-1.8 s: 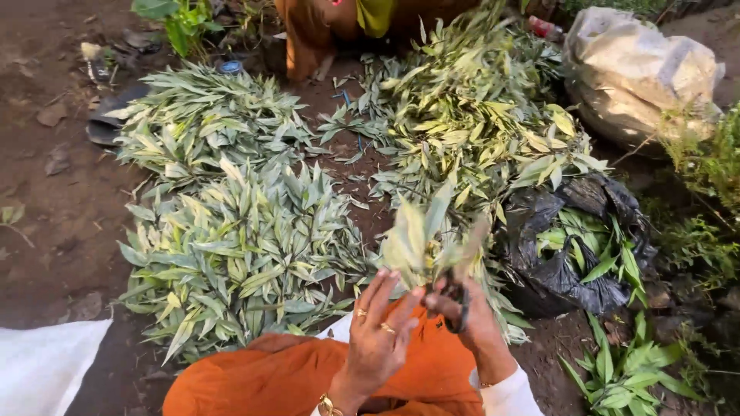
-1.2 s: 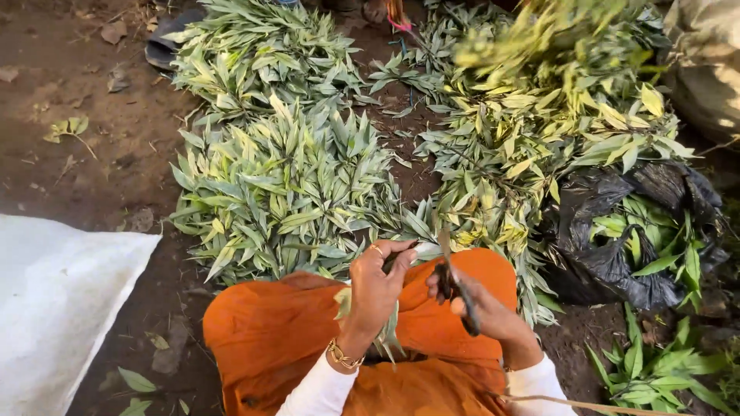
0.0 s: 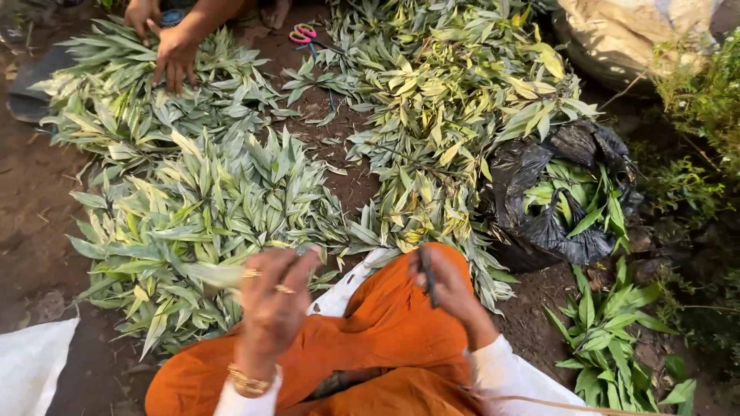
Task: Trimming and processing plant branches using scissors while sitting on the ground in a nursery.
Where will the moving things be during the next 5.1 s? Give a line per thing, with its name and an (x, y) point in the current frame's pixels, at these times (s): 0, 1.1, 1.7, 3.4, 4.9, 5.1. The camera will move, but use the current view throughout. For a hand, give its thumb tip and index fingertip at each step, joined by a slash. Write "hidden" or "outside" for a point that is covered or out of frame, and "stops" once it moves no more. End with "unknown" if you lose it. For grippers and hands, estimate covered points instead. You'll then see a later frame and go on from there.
black-handled metal scissors: (427, 272) (548, 95) (369, 192) (449, 89) (487, 174) (414, 167)
bunch of yellow-green leafy branches: hidden (499, 163) (470, 125) (408, 75) (428, 167) (428, 167)
left hand: (307, 269)/(319, 250) (342, 252)/(335, 227) (300, 243)/(295, 237) (354, 264)/(345, 243) (371, 330)/(368, 309) (372, 330)/(371, 310)
right hand: (414, 276)/(409, 259) (527, 112)/(540, 108) (364, 194)/(363, 207) (458, 79)/(458, 73) (465, 177)/(479, 168) (409, 179)/(427, 164)

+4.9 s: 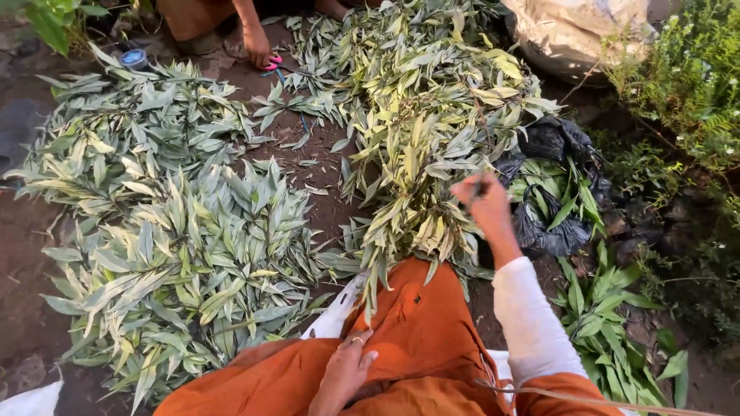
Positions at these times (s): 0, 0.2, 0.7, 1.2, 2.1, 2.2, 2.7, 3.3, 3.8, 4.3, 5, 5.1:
black-handled metal scissors: (474, 191) (403, 189) (548, 117) (429, 173) (333, 307) (331, 307) (326, 312) (324, 317) (312, 311) (291, 291) (275, 292) (268, 294)
brown-stemmed leafy branch: hidden hidden (436, 152) (379, 235) (201, 272) (205, 278) (221, 278) (224, 276) (202, 291) (173, 300) (191, 298) (184, 301)
left hand: (373, 355)/(369, 334) (374, 355)/(371, 334) (354, 342)/(355, 326) (321, 321)/(325, 308) (222, 367)/(229, 352) (224, 373)/(223, 359) (225, 379)/(218, 374) (225, 377)/(219, 371) (206, 397)/(198, 393) (177, 415)/(169, 404) outside/(160, 405) outside/(161, 406)
right hand: (453, 195)/(466, 186) (399, 201)/(414, 186) (493, 144)/(507, 128) (388, 199)/(402, 184) (322, 315)/(313, 303) (322, 307)/(311, 302) (314, 337)/(309, 312) (310, 339)/(312, 315) (315, 328)/(303, 313) (297, 314)/(304, 298) (285, 309)/(305, 292) (282, 311)/(302, 295)

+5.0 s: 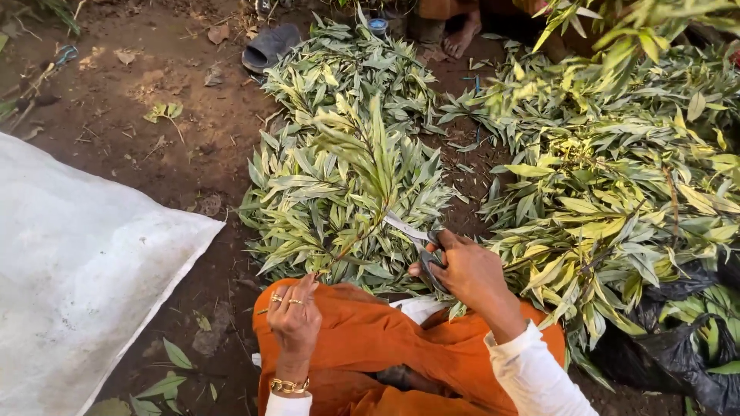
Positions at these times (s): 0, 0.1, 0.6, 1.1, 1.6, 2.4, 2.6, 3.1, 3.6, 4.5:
black-handled metal scissors: (422, 243) (416, 242) (419, 269) (438, 254) (488, 245) (426, 277) (418, 257) (420, 266) (406, 282) (464, 294)
brown-stemmed leafy branch: (361, 214) (356, 213) (324, 217) (379, 219) (407, 213) (414, 213) (395, 205) (334, 215) (344, 228) (395, 231)
left hand: (305, 290)/(309, 272) (305, 288)/(308, 274) (318, 278)/(324, 274) (346, 275)/(349, 272) (366, 266)/(370, 263) (369, 265)/(375, 259) (350, 262)/(356, 253) (338, 271)/(345, 268) (351, 268)/(358, 258) (410, 263)/(410, 249)
right hand: (425, 259)/(443, 257) (421, 260)/(439, 258) (412, 281)/(414, 271) (421, 272)/(424, 261) (469, 264)/(462, 264) (414, 297)/(423, 267) (410, 277)/(412, 260) (403, 270)/(403, 266) (400, 304)/(405, 296) (457, 307)/(450, 298)

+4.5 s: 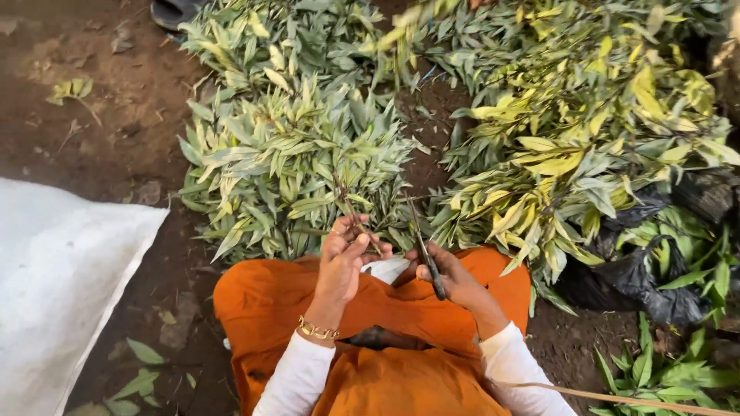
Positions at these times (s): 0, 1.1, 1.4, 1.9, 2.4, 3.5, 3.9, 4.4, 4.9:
black-handled metal scissors: (425, 254) (418, 270) (407, 254) (386, 244) (414, 238) outside (592, 221) (551, 237) (430, 249)
brown-stemmed leafy branch: (345, 199) (353, 187) (355, 198) (339, 207) (295, 232) (286, 256) (205, 291) hidden hidden
dark-stemmed branch with long leaves: hidden hidden hidden hidden hidden outside (606, 104) (446, 82) (280, 176)
left hand: (365, 232)/(364, 216) (356, 243)/(352, 223) (349, 247)/(347, 227) (330, 245)/(332, 229) (310, 244)/(308, 231) (293, 270)/(292, 258) (219, 297)/(214, 280) (183, 322)/(171, 310) (364, 231)/(361, 234)
right hand: (419, 269)/(412, 260) (407, 285)/(401, 265) (396, 280)/(407, 262) (384, 263)/(395, 258) (416, 253)/(409, 242) outside (566, 211)/(577, 214) (541, 232)/(541, 228) (405, 263)/(411, 253)

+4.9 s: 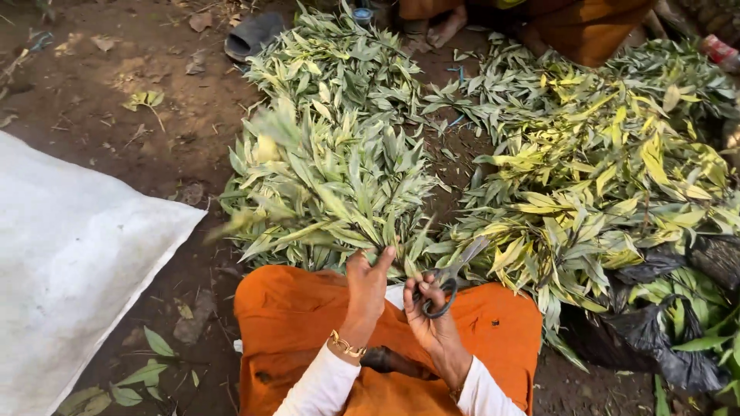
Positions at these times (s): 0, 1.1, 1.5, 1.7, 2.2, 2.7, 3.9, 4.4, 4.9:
black-handled metal scissors: (449, 277) (427, 295) (391, 288) (392, 285) (429, 279) (428, 289) (417, 277) (404, 237) (391, 230)
dark-stemmed branch with long leaves: (324, 191) (336, 172) (357, 165) (360, 174) (336, 175) (345, 215) (364, 199) (359, 187) (343, 177)
left hand: (391, 249)/(387, 252) (328, 255)/(326, 250) (330, 258)/(325, 251) (328, 261)/(324, 254) (338, 270)/(335, 263) (333, 291)/(332, 278) (335, 274)/(332, 277) (315, 282)/(316, 271) (303, 286)/(309, 282)
right hand: (423, 287)/(430, 279) (412, 309)/(419, 302) (379, 313)/(401, 300) (385, 304)/(395, 294) (419, 298)/(421, 281) (412, 314)/(416, 289) (405, 294)/(423, 286) (395, 258)/(416, 257) (391, 244)/(409, 239)

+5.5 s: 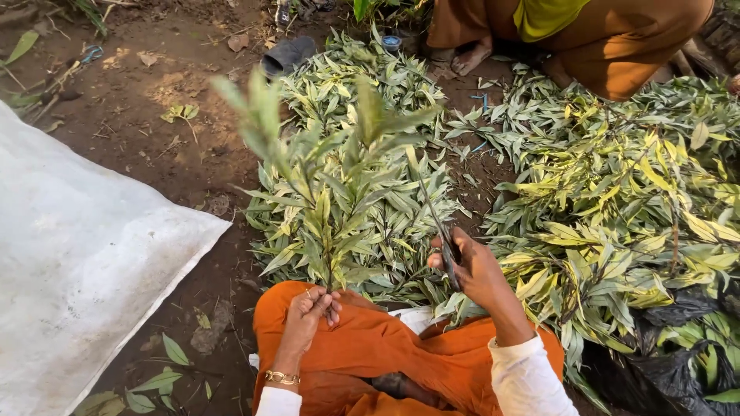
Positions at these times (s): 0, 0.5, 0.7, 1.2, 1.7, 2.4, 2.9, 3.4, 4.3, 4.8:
black-handled metal scissors: (444, 240) (419, 253) (406, 271) (409, 263) (416, 263) (428, 266) (433, 253) (417, 247) (431, 279) (422, 262)
dark-stemmed branch with long leaves: (327, 185) (345, 198) (344, 199) (341, 197) (375, 203) (379, 202) (385, 203) (376, 208) (365, 217) (363, 218)
right hand: (446, 256)/(436, 248) (407, 282)/(416, 266) (403, 287)/(419, 280) (399, 289)/(421, 270) (420, 277)/(430, 257) (418, 272)/(422, 272) (433, 281)/(449, 258) (404, 276)/(433, 259) (419, 290)/(419, 283) (410, 277)/(417, 280)

